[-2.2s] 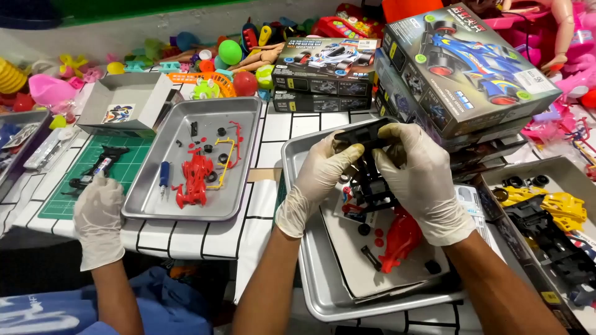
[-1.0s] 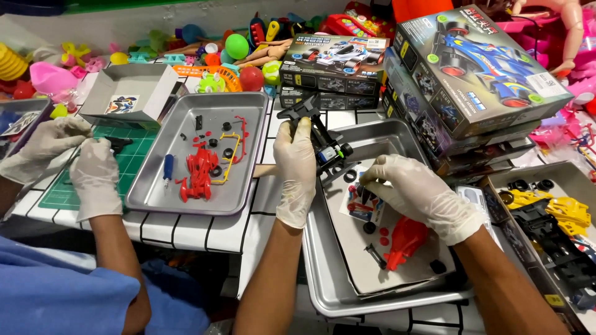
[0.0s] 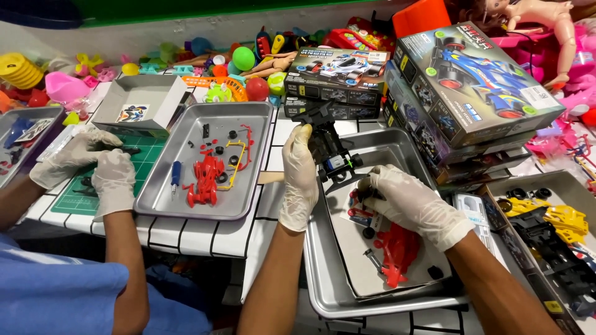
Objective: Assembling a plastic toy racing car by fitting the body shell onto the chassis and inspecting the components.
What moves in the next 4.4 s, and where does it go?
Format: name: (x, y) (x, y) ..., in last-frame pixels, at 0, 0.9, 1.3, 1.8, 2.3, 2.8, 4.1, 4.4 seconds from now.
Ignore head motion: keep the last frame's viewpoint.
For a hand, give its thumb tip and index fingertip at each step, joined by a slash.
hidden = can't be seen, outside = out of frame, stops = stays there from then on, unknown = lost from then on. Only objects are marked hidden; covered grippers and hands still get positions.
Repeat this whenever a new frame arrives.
black toy car chassis: (326, 144) (315, 140) (317, 141) (320, 138) (322, 141) (326, 143) (344, 153) (346, 161)
left hand: (303, 125)/(311, 120) (292, 128)/(297, 126) (294, 127)/(297, 125) (297, 124)/(299, 124) (300, 122)/(302, 122) (305, 123)/(308, 123) (330, 128)/(329, 124) (335, 131)/(333, 127)
right hand: (362, 203)/(362, 192) (410, 197)/(407, 191) (401, 208)/(391, 185) (407, 191)/(402, 186) (402, 180)/(402, 177) (396, 172)/(403, 169) (391, 144)/(387, 132) (393, 140)/(393, 131)

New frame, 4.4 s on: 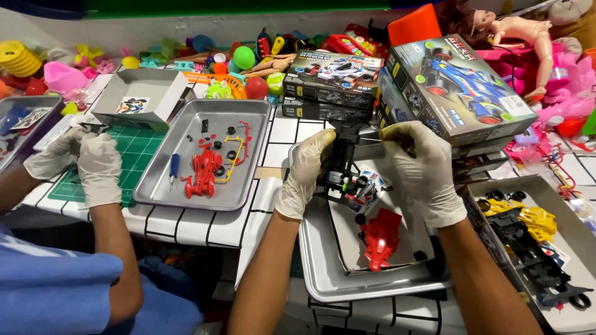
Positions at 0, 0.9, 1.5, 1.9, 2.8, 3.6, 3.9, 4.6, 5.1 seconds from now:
black toy car chassis: (342, 160) (360, 165) (365, 166) (372, 167) (368, 166) (369, 166) (370, 166) (375, 164) (371, 161)
thin metal axle: (371, 140) (381, 142) (381, 143) (388, 142) (389, 145) (389, 145) (390, 146) (394, 143) hidden
left hand: (332, 132)/(330, 127) (353, 144)/(354, 140) (354, 146)/(354, 141) (364, 159)/(364, 148) (363, 157)/(364, 144) (359, 157)/(360, 139) (361, 157)/(361, 139) (365, 156)/(364, 139) (359, 152)/(359, 138)
right hand: (386, 142)/(386, 133) (382, 143)/(389, 133) (390, 144)/(389, 141) (396, 143)/(394, 143) (389, 145)/(393, 145) (398, 147)/(394, 141) (399, 149)/(394, 147) (403, 144)/(398, 141) (393, 145)/(394, 135)

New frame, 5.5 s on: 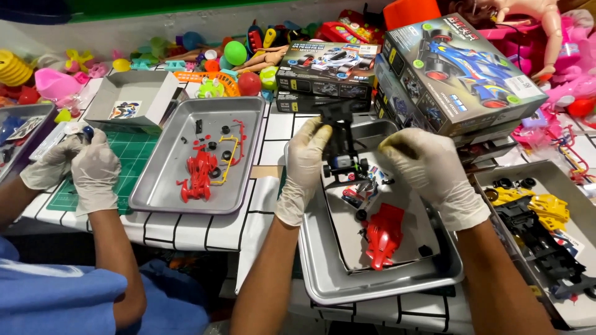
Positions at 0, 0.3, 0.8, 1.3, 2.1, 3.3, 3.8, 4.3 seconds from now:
black toy car chassis: (340, 140) (324, 137) (321, 134) (326, 140) (353, 155) (366, 161) (369, 158) (375, 160)
small black wheel: (360, 215) (360, 215) hidden hidden (380, 137) (389, 136) (393, 127) (394, 126)
left hand: (334, 127)/(333, 116) (307, 126)/(308, 117) (298, 126)/(298, 117) (304, 120)/(324, 115) (345, 124)/(355, 118) (344, 144)/(354, 135) (348, 148)/(356, 140) (373, 150)/(380, 128)
right hand: (386, 151)/(384, 146) (368, 183)/(353, 173) (358, 219)/(352, 205) (374, 158)/(370, 145) (383, 142)/(388, 126) (389, 137)/(395, 124) (388, 133)/(393, 121) (387, 134)/(399, 118)

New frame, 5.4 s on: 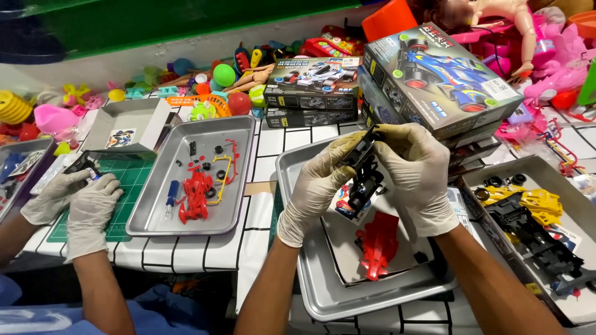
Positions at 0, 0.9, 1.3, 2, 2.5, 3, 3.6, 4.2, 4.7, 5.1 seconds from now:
black toy car chassis: (364, 170) (359, 168) (362, 168) (362, 169) (353, 168) (356, 166) (359, 166) (361, 166) (360, 161) (326, 151)
left hand: (362, 167)/(359, 136) (354, 165)/(353, 132) (356, 164)/(356, 133) (357, 162)/(357, 133) (342, 157)/(342, 132) (352, 158)/(353, 134) (358, 164)/(354, 133) (361, 166)/(354, 133) (363, 164)/(355, 130) (324, 145)/(321, 124)
right hand: (374, 142)/(384, 130) (370, 141)/(378, 127) (373, 141)/(383, 129) (372, 141)/(379, 131) (360, 150)/(369, 128) (352, 164)/(370, 128) (347, 173)/(365, 125) (349, 174)/(365, 127) (349, 166)/(366, 123) (351, 159)/(358, 136)

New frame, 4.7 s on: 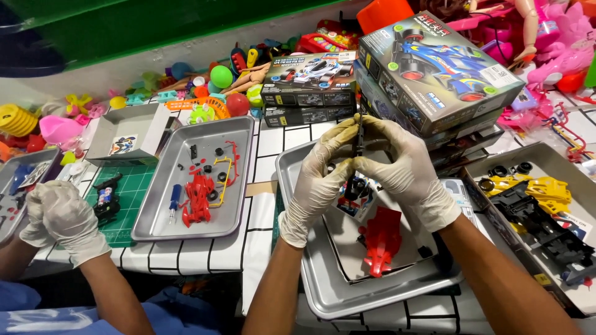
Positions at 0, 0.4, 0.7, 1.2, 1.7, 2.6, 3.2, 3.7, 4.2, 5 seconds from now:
black toy car chassis: (358, 156) (324, 148) (314, 150) (329, 158) (338, 159) (357, 161) (355, 162) (355, 163) (304, 153) (308, 164)
red car body shell: (382, 239) (382, 239) (382, 239) (382, 239) (382, 239) (382, 239) (382, 239) (382, 239) (382, 239) (360, 213)
small black wheel: hidden (355, 188) (352, 188) (366, 137) (362, 134) (373, 128) (365, 132) hidden hidden hidden
left hand: (361, 159)/(351, 125) (321, 142)/(318, 121) (297, 139)/(306, 121) (308, 140)/(327, 129) (318, 139)/(327, 133) (363, 152)/(362, 131) (362, 159)/(357, 130) (364, 161)/(358, 130) (289, 132)/(289, 120) (285, 134)/(314, 138)
right hand: (347, 162)/(363, 117) (348, 155)/(355, 131) (362, 188)/(355, 180) (374, 139)/(368, 123) (362, 137)/(364, 121) (371, 137)/(372, 122) (363, 142)/(367, 126) (368, 143)/(368, 128) (356, 236)/(346, 231) (376, 210)/(373, 187)

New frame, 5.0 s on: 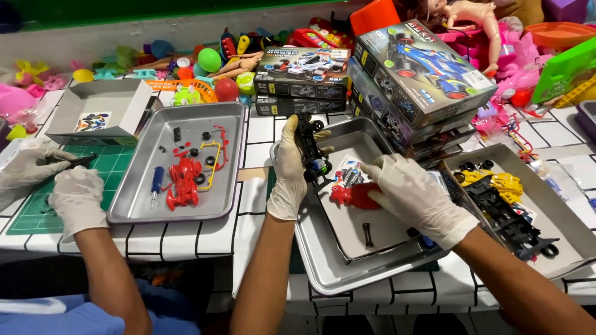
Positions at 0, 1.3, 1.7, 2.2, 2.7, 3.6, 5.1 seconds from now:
black toy car chassis: (311, 148) (321, 159) (323, 161) (330, 157) (331, 161) (336, 164) (351, 148)
red car body shell: (359, 195) (360, 195) (375, 199) stops
left hand: (292, 116)/(317, 123) (321, 125)/(320, 109) (325, 125)/(325, 106) (308, 117)/(336, 106) (287, 138)/(300, 133) (348, 116)/(354, 148) (347, 142)/(340, 107)
right hand: (371, 195)/(368, 173) (394, 214)/(393, 205) (339, 163)/(335, 136) (347, 143)/(345, 119) (354, 138)/(352, 121) (355, 145)/(351, 137) (363, 136)/(358, 116)

